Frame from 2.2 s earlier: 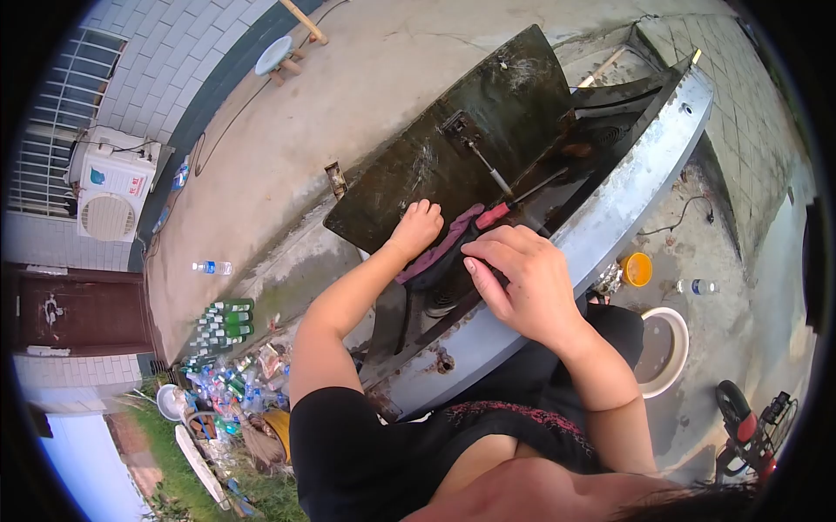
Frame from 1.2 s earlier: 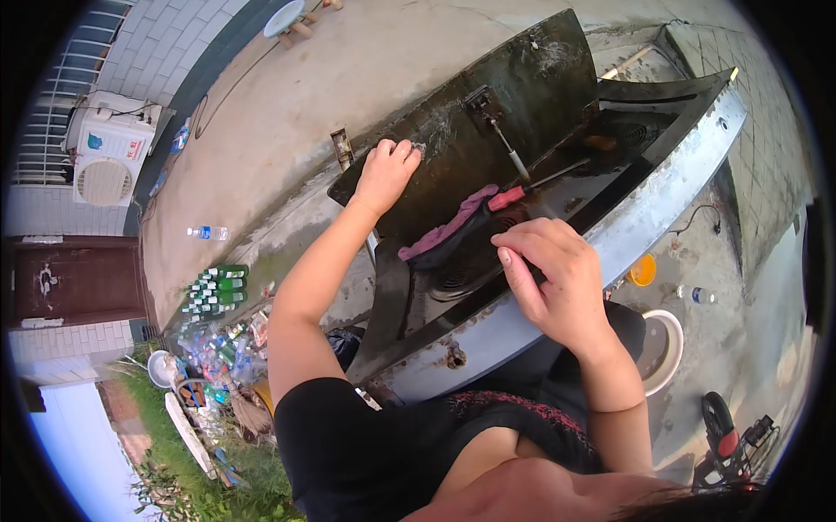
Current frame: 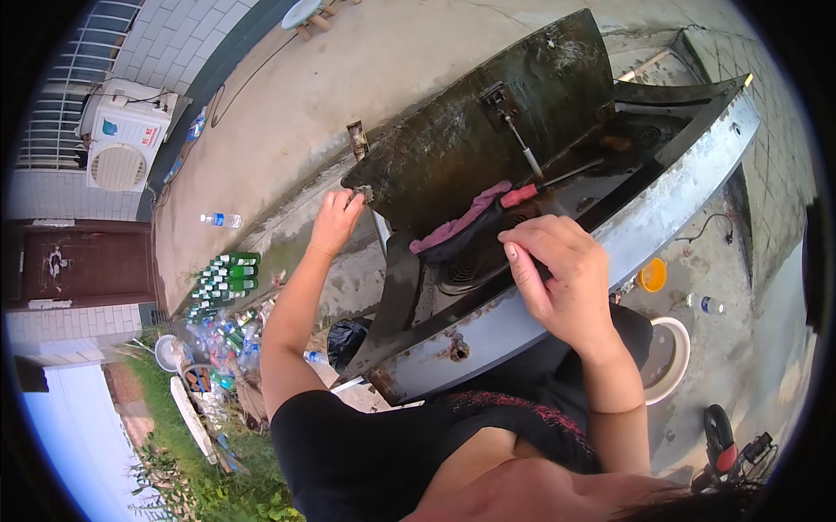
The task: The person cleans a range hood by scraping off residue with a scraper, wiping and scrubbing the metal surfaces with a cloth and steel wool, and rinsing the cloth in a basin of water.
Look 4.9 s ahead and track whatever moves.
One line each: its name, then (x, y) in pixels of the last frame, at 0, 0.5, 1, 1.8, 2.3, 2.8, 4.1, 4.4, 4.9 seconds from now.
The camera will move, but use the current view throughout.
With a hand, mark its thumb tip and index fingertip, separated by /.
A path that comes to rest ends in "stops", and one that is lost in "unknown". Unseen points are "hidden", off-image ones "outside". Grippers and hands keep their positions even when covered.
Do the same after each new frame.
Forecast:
steel wool scrubber: (363, 194) (471, 81) (466, 90) (443, 195) (446, 182) (443, 189) (712, 274) (692, 308) (651, 274)
left hand: (360, 206)/(360, 195) (466, 97)/(467, 84) (463, 107)/(460, 90) (431, 209)/(438, 200) (433, 192)/(442, 182) (436, 204)/(445, 193) (713, 260)/(713, 222) (663, 260)/(706, 195) (586, 211)/(550, 132)
right hand: (512, 247)/(514, 241) (519, 245)/(521, 240) (521, 249)/(521, 246) (524, 255)/(526, 250) (526, 253)/(535, 252) (529, 250)/(533, 246) (700, 313)/(736, 253) (691, 304)/(696, 306) (649, 278)/(654, 272)

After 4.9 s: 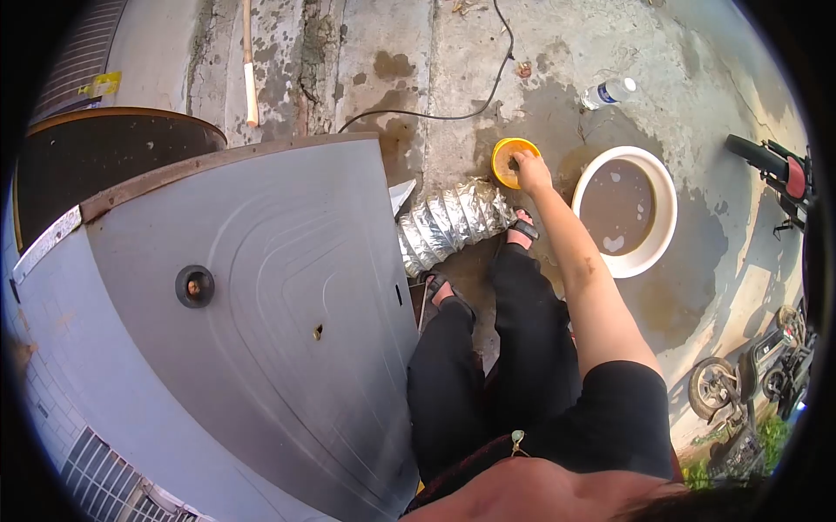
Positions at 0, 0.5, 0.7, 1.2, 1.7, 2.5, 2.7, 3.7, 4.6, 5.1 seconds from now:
steel wool scrubber: (515, 163) (504, 173) (508, 178) (541, 200) outside (191, 420) (141, 342) hidden (224, 300) (242, 314)
left hand: (283, 503)/(228, 480) (267, 494)/(219, 481) (272, 501)/(222, 487) (272, 505)/(221, 486) outside (200, 424)/(185, 420) (150, 351)/(147, 343) (183, 310)/(182, 302) (242, 292)/(240, 289) (171, 261)/(170, 256)
right hand: (518, 171)/(515, 156) (507, 179)/(498, 167) (506, 178)/(504, 170) (551, 203)/(544, 185) outside outside outside outside stops

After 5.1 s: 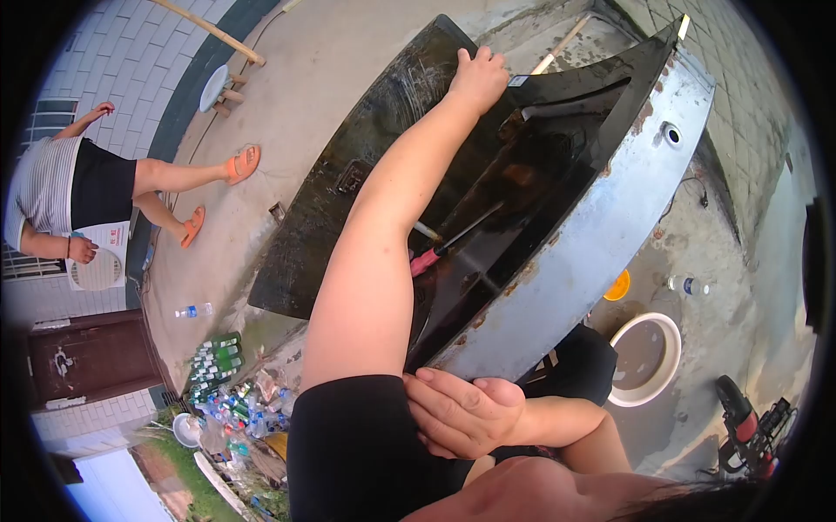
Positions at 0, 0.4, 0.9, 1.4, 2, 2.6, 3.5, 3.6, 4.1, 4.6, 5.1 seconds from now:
steel wool scrubber: (438, 167) (431, 185) (337, 190) (375, 224) (336, 264) (348, 286) (329, 300) (340, 312) (335, 322) (335, 350) (336, 415)
purple and dark gray cloth: (386, 290) (386, 290) (386, 290) (386, 290) (386, 290) (386, 290) (386, 290) (386, 290) (378, 276) (340, 244) (352, 274)
left hand: (494, 85)/(493, 81) (454, 202)/(450, 199) (341, 208)/(343, 197) (377, 246)/(379, 236) (333, 284)/(337, 269) (346, 304)/(348, 293) (334, 305)/(330, 294) (345, 302)/(343, 292) (339, 304)/(338, 295) (309, 258)/(310, 243) (329, 306)/(330, 300)
right hand: (423, 421)/(417, 397) (432, 420)/(419, 392) (431, 416)/(420, 387) (432, 416)/(418, 390) (433, 413)/(421, 388) (434, 415)/(421, 389) (436, 416)/(422, 389) (440, 412)/(424, 392) (477, 437)/(471, 424) (474, 423)/(472, 408) (482, 410)/(471, 405)

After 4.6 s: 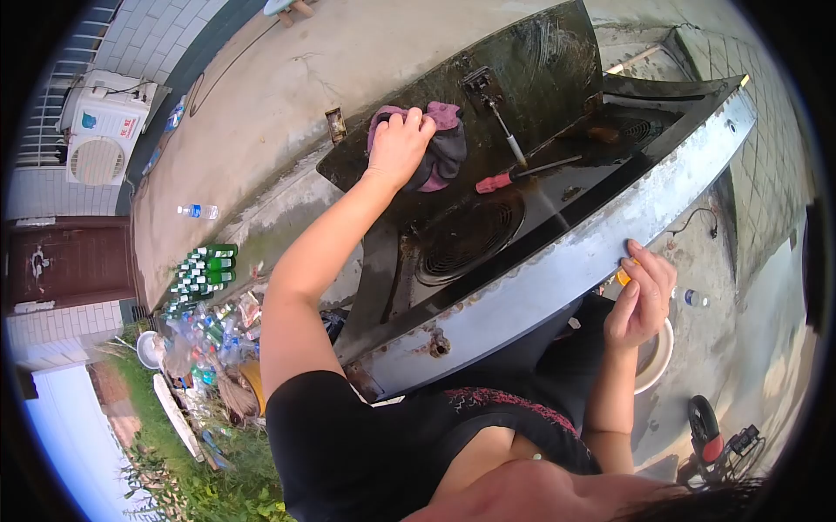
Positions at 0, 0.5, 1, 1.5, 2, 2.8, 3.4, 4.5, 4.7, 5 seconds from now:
steel wool scrubber: (455, 214) (555, 220) (781, 263) (589, 95) hidden hidden hidden hidden hidden hidden
purple and dark gray cloth: (425, 146) (423, 181) (774, 218) (686, 344) (613, 345) (647, 351) (687, 403) (693, 413) (685, 415) (693, 429)
left hand: (416, 135)/(424, 121) (410, 195)/(414, 189) unknown
right hand: (630, 273)/(628, 258) (632, 265)/(630, 253) (724, 181)/(779, 148) (694, 346)/(703, 343) (621, 349)/(616, 350) (647, 363)/(648, 362) (690, 417)/(695, 416) (693, 414)/(703, 416) (693, 430)/(693, 420) (706, 434)/(705, 428)

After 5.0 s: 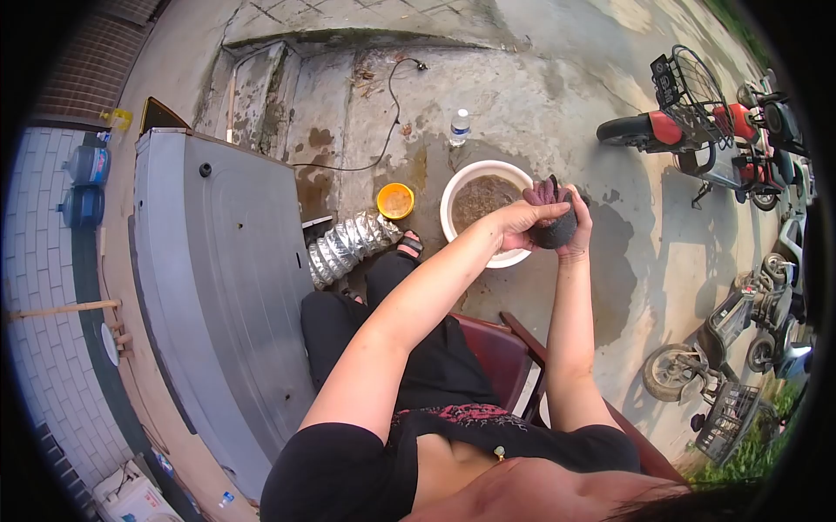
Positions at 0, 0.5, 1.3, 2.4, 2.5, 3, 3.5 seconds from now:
purple and dark gray cloth: (551, 217) (551, 210) (543, 205) (326, 152) (317, 171) (322, 219) (337, 239)
clear water bottle with blue label: (460, 128) (460, 128) (460, 128) (460, 128) (460, 128) (451, 139) (352, 183)
left hand: (564, 204)/(565, 210) (554, 233)/(535, 199) (539, 215)/(529, 193) (340, 163)/(324, 154) (331, 181)/(315, 172) (330, 227)/(324, 219) (312, 230)/(348, 217)
right hand: (575, 190)/(564, 190) (553, 181)/(558, 191) (540, 174)/(544, 173) (472, 179)/(479, 168) (467, 147)/(473, 135) (452, 137)/(455, 128) (382, 159)/(380, 141)

